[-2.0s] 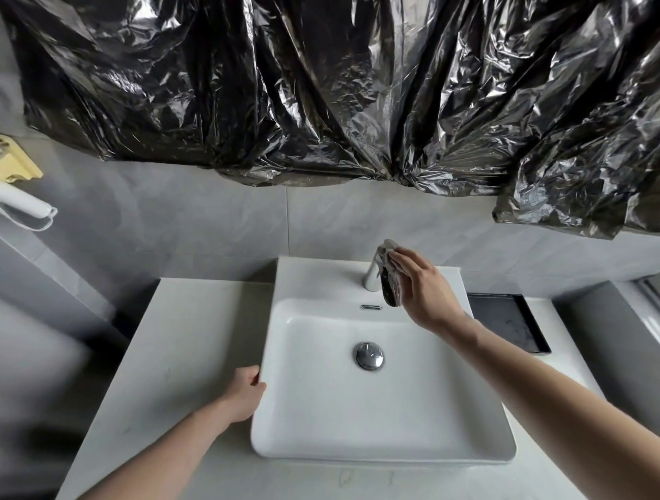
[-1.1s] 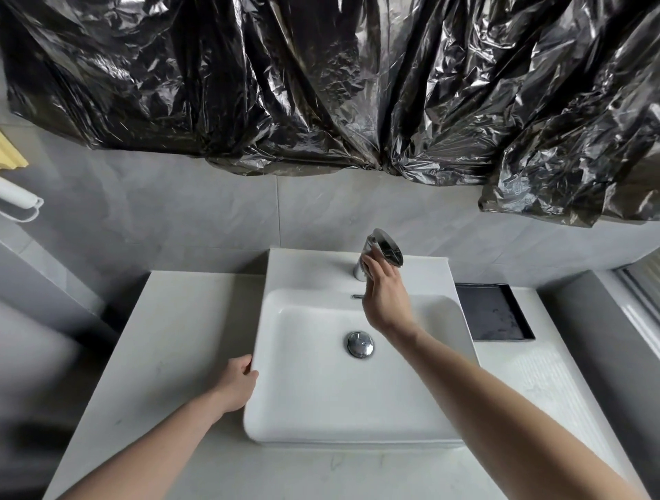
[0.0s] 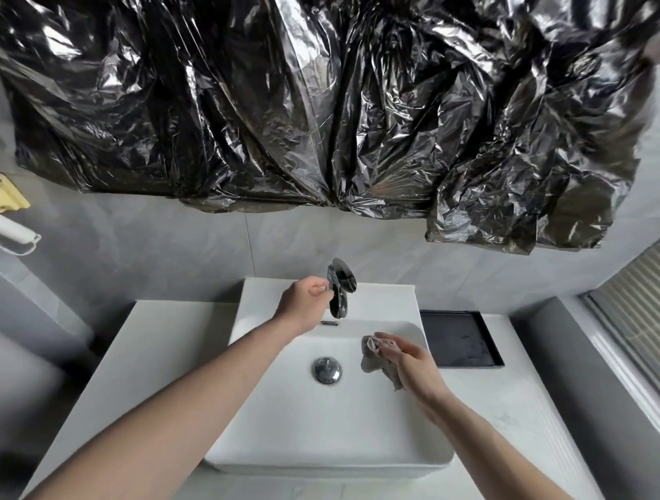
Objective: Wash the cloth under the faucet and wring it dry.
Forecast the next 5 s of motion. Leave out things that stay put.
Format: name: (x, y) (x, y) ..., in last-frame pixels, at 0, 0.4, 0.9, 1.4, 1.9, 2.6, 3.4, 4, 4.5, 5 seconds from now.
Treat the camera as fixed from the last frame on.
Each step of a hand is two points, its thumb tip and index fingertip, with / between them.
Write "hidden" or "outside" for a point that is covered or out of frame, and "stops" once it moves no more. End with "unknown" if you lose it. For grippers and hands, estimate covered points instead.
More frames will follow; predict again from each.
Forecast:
grey cloth: (378, 360) (396, 356) (400, 363) (396, 369) (380, 372) (349, 370) (349, 358) (349, 352) (330, 347) (345, 344)
left hand: (333, 293)/(332, 289) (343, 285)/(349, 288) (341, 279)/(347, 277) (382, 371)/(380, 379) (332, 349)/(337, 355) (338, 336)/(338, 346) (330, 335)/(316, 334) (328, 312)/(330, 311) (308, 356)/(312, 329) (337, 322)/(335, 335)
right hand: (379, 344)/(370, 347) (404, 342)/(399, 358) (399, 337)/(398, 350) (387, 333)/(390, 352) (406, 359)/(406, 338) (352, 369)/(352, 379) (360, 335)/(365, 341) (353, 348)/(353, 341) (329, 327)/(325, 342) (346, 356)/(354, 361)

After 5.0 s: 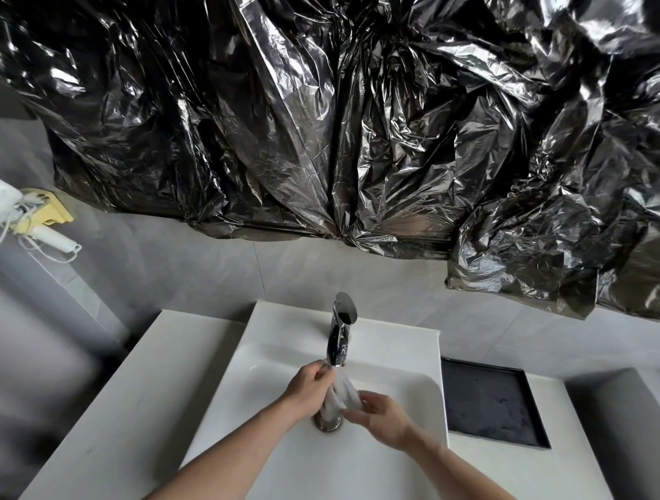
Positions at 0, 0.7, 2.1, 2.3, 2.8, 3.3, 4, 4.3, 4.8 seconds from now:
grey cloth: (340, 395) (328, 394) (331, 388) (330, 393) (332, 382) (336, 382) (328, 386) (326, 384) (334, 380)
left hand: (334, 367)/(330, 383) (322, 380)/(319, 383) (327, 367)/(324, 378) (319, 369)/(327, 380) (312, 380)/(312, 382) (324, 366)/(327, 374) (325, 380)/(320, 391) (323, 367)/(334, 379) (300, 352)/(321, 332)
right hand: (337, 411)/(350, 415) (323, 374)/(329, 384) (331, 370)/(333, 376) (333, 369)/(322, 393) (324, 379)/(332, 394) (326, 397)/(345, 368) (329, 371)/(335, 388) (330, 370)/(322, 386) (333, 386)/(323, 382)

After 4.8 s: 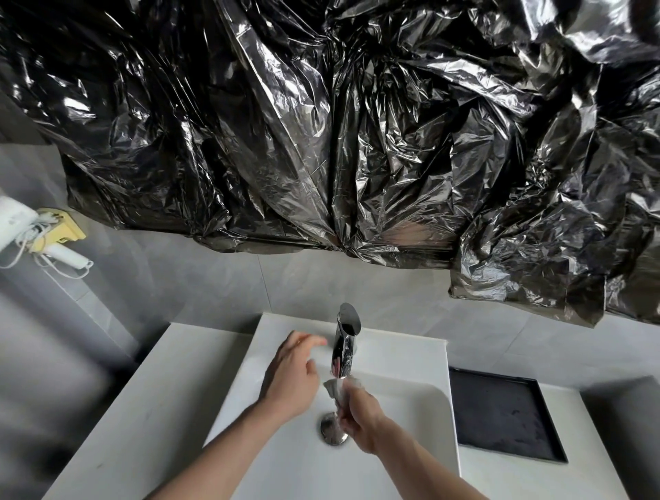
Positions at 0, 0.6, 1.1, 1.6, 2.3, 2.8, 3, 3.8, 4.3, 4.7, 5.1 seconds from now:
grey cloth: (339, 393) (357, 406) (389, 439) (356, 424) (359, 421) (348, 434) (355, 417) (384, 417) (354, 418) (364, 423) (366, 436)
left hand: (304, 364)/(325, 344) (326, 368)/(361, 334) (340, 457)/(378, 415) (339, 430)/(349, 418) (342, 429)/(343, 413) (345, 448)/(357, 406) (342, 406)/(348, 390) (349, 438)/(382, 401) (333, 405)/(341, 402) (355, 432)/(354, 429) (364, 490)/(361, 461)
right hand: (338, 399)/(329, 395) (347, 421)/(346, 416) (377, 474)/(380, 458) (358, 458)/(363, 457) (367, 432)/(374, 441) (357, 476)/(361, 457) (363, 446)/(368, 447) (381, 456)/(383, 440) (363, 445)/(366, 447) (390, 424)/(378, 424) (376, 428)/(381, 437)

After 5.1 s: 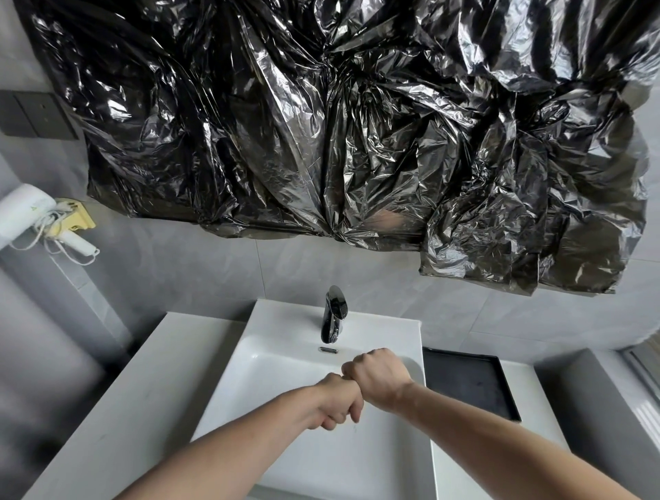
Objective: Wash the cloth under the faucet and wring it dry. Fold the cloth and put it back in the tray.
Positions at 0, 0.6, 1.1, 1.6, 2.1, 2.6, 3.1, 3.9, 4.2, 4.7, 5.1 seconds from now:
grey cloth: (351, 381) (355, 409) (336, 455) (338, 479) (352, 474) (351, 465) outside outside outside outside outside
left hand: (348, 418)/(347, 397) (343, 401)/(337, 415) (314, 430)/(317, 446) (295, 434)/(314, 430) (273, 445)/(291, 428) (310, 445)/(317, 451) (324, 463)/(320, 462) outside outside outside outside
right hand: (359, 378)/(362, 386) (346, 429)/(365, 421) (361, 461)/(358, 456) (376, 442)/(378, 456) (376, 416)/(370, 424) (383, 419)/(379, 428) outside outside outside outside outside

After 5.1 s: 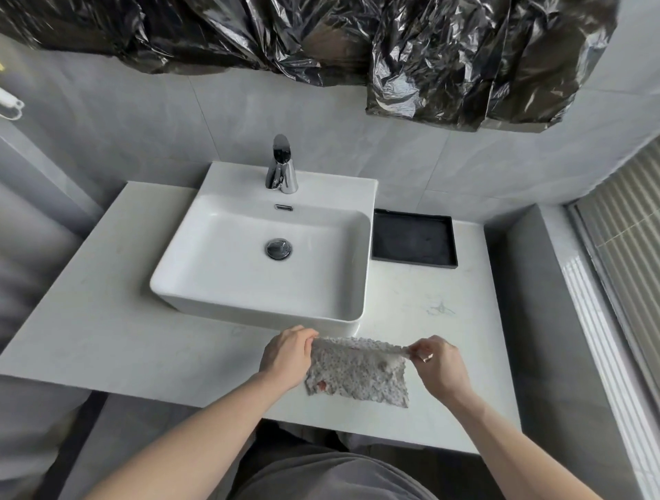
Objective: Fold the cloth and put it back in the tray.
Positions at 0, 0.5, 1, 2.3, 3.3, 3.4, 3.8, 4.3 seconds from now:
grey cloth: (358, 370) (355, 372) (356, 376) (319, 372) (354, 345) (366, 340) (401, 286) (415, 254)
left hand: (307, 336)/(318, 334) (307, 379)/(324, 369) (300, 390)/(315, 391) (297, 381)/(307, 377) (331, 352)/(338, 317) (352, 341)/(356, 316) (396, 265)/(377, 277) (400, 245)/(398, 242)
right hand: (410, 356)/(406, 356) (407, 395)/(395, 394) (411, 402)/(403, 406) (324, 355)/(327, 357) (362, 339)/(371, 340) (379, 321)/(384, 321) (425, 271)/(425, 272) (433, 255)/(433, 247)

